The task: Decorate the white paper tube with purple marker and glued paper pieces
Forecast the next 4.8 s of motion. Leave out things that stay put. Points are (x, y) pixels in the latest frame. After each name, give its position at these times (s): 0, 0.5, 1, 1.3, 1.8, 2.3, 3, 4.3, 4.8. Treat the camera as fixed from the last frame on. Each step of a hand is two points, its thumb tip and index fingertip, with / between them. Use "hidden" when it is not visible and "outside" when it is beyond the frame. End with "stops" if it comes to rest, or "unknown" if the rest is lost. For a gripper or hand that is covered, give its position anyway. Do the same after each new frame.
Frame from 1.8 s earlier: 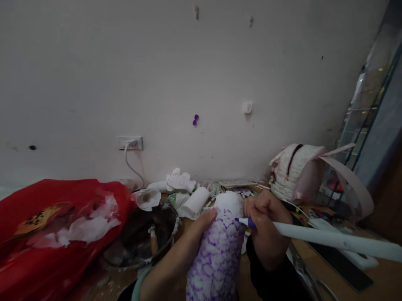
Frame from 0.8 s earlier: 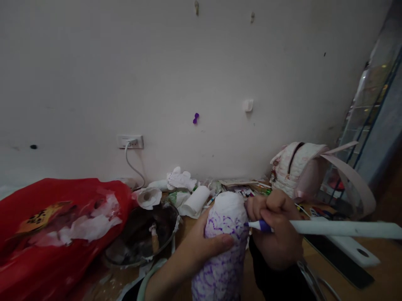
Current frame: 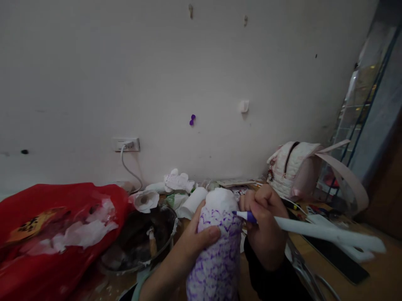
white and purple marker: (301, 228) (305, 228) (307, 219) (310, 231) (307, 228) (305, 218) (310, 221) (308, 220) (307, 237)
left hand: (219, 228)/(221, 197) (221, 238)/(226, 197) (213, 235)/(225, 199) (217, 224)/(229, 201) (217, 224)/(226, 200) (219, 227)/(232, 200) (216, 226)/(226, 203) (215, 222)/(225, 199) (219, 222)/(226, 201)
right hand: (249, 200)/(266, 215) (253, 204)/(271, 219) (264, 206)/(277, 217) (257, 202)/(272, 217) (252, 205)/(270, 220) (264, 209)/(279, 220) (269, 209)/(279, 221) (265, 207)/(278, 218) (252, 204)/(271, 223)

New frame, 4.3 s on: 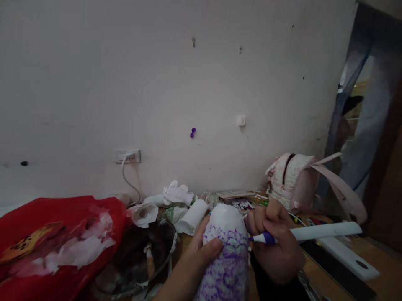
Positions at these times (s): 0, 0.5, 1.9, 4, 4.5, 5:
white paper tube with purple markings: (224, 264) (222, 263) (223, 265) (205, 246) (199, 249) (186, 228)
white and purple marker: (303, 233) (302, 249) (302, 245) (263, 254) (256, 252) (249, 251)
left hand: (217, 236)/(226, 212) (220, 237)/(227, 215) (221, 243)/(229, 213) (219, 253)/(207, 207) (208, 228)/(200, 199) (156, 193)/(170, 188)
right hand: (264, 220)/(276, 232) (251, 218)/(270, 236) (257, 221)/(271, 236) (245, 236)/(235, 230) unknown

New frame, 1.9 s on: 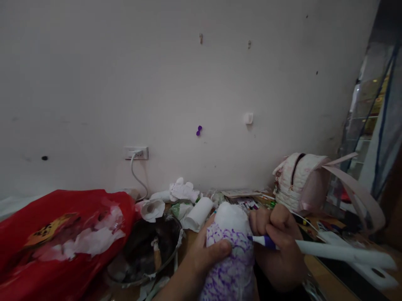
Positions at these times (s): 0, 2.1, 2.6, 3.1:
white paper tube with purple markings: (229, 264) (210, 244) (205, 247) (192, 225)
white and purple marker: (314, 249) (272, 256) (264, 254) (256, 252)
left hand: (227, 241)/(236, 212) (225, 251)/(213, 205) (214, 226)/(206, 197) (163, 189)/(177, 186)
right hand: (265, 222)/(280, 238) (253, 236)/(243, 229) unknown

